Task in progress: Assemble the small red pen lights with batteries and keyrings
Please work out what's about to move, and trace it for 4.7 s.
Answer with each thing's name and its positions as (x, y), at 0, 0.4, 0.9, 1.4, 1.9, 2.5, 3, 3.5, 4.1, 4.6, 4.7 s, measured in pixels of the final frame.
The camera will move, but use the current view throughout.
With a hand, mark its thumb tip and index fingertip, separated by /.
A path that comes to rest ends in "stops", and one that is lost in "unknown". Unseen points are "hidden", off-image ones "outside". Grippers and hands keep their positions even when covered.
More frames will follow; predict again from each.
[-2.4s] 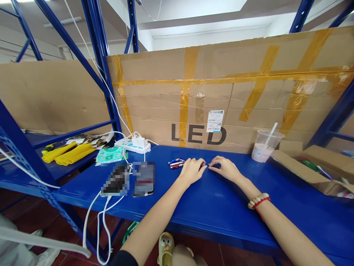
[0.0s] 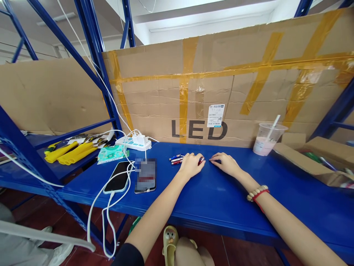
red pen light: (202, 160) (202, 159) (203, 160) (224, 156) (225, 159) (223, 157) (221, 155) (214, 155) (212, 160) (210, 164) (211, 164)
left hand: (204, 160)/(202, 158) (205, 161)/(202, 159) (206, 162)/(202, 160) (205, 159)/(202, 157) (206, 161)/(202, 158) (206, 162)/(203, 160) (204, 160)/(204, 159) (205, 159)/(205, 158) (206, 161)/(209, 161) (207, 164)/(208, 165) (207, 164)/(208, 166)
right hand: (212, 161)/(210, 162) (211, 159)/(211, 161) (206, 157)/(206, 158) (220, 147)/(218, 148) (220, 161)/(223, 161) (218, 159)/(222, 159) (212, 157)/(214, 157) (209, 156)/(208, 155) (210, 161)/(211, 163) (209, 165)/(211, 170) (209, 165)/(211, 170)

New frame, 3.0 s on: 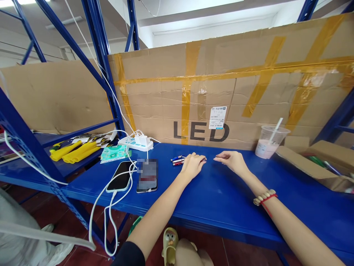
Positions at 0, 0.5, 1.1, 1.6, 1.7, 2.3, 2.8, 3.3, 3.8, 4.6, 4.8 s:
red pen light: (222, 157) (216, 157) (214, 162) (212, 165) (212, 165) (212, 162) (227, 159) (216, 164) stops
left hand: (206, 161)/(206, 160) (206, 161)/(206, 159) (207, 162)/(210, 162) (208, 166)/(210, 167) (208, 166)/(209, 168) (208, 162)/(211, 161) (205, 157)/(205, 158) (200, 155)/(198, 157) (204, 161)/(202, 161) (204, 160)/(204, 160) (205, 159)/(206, 160)
right hand: (213, 159)/(216, 158) (211, 158)/(209, 156) (211, 163)/(212, 165) (211, 167)/(212, 171) (210, 167)/(212, 172) (211, 161)/(210, 168) (229, 160)/(225, 158) (219, 165)/(218, 166) (209, 165)/(208, 166) stops

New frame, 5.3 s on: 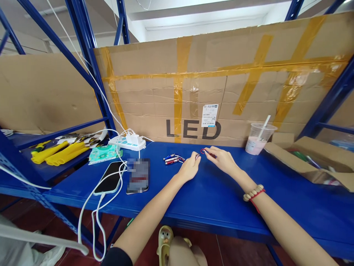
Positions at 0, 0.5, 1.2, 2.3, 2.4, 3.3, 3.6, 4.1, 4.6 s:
red pen light: (208, 152) (201, 153) (200, 160) (206, 163) (206, 163) (199, 161) (199, 160) (199, 157) (202, 158)
left hand: (200, 157)/(200, 159) (199, 157)/(202, 160) (194, 161)/(195, 160) (173, 158)/(167, 150) (172, 158)/(167, 151) (195, 160)/(194, 160) (196, 159)/(197, 158) (197, 156)/(199, 157) (194, 151)/(193, 148)
right hand: (206, 153)/(202, 152) (202, 155)/(198, 152) (200, 162)/(196, 159) (203, 164)/(200, 164) (203, 164)/(201, 164) (198, 166)/(196, 162) (198, 163)/(197, 162) (199, 159)/(201, 163) (201, 157)/(198, 160)

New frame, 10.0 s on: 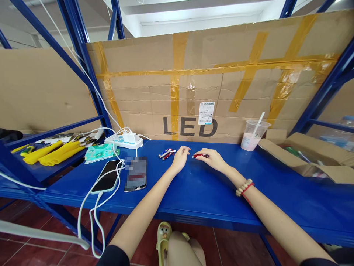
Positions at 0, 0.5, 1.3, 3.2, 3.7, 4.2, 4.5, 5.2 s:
red pen light: (200, 156) (201, 155) (213, 154) (226, 154) stops
red pen light: (167, 155) (167, 155) hidden hidden hidden (171, 152) (171, 153) (190, 162)
left hand: (187, 148)/(191, 149) (187, 148)/(191, 150) (185, 151)/(186, 152) (177, 148)/(177, 150) (177, 148)/(177, 150) (171, 158)/(165, 152) (168, 154)/(162, 149) (191, 162)/(186, 163)
right hand: (196, 157)/(194, 156) (197, 156)/(194, 155) (215, 154)/(211, 151) unknown

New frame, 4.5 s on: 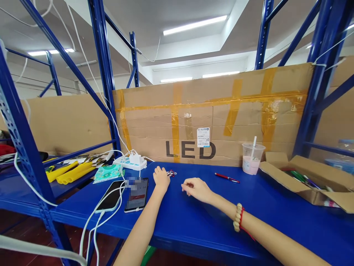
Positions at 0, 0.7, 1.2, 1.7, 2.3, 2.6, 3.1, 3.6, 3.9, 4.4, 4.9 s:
red pen light: (171, 174) (189, 184) (191, 184) (197, 177) (194, 175) (193, 175) (193, 174) (196, 178) (199, 179) (206, 183) (207, 184)
left hand: (168, 175)/(163, 170) (189, 183)/(185, 185) (192, 178)/(189, 186) (196, 173)/(192, 176) (193, 171)/(189, 174) (192, 170)/(189, 173) (190, 174)/(191, 170) (193, 174)/(187, 173) (191, 175)/(188, 173) (185, 179)/(184, 176) (190, 187)/(192, 182)
right hand: (182, 185)/(184, 192) (195, 183)/(190, 178) (192, 184)/(194, 184) (197, 178)/(200, 177) (195, 177)/(196, 172) (194, 176)/(195, 173) (194, 176)/(195, 173) (199, 179)/(198, 174) (202, 179)/(202, 177) (210, 182)/(208, 181) (210, 182)/(209, 181)

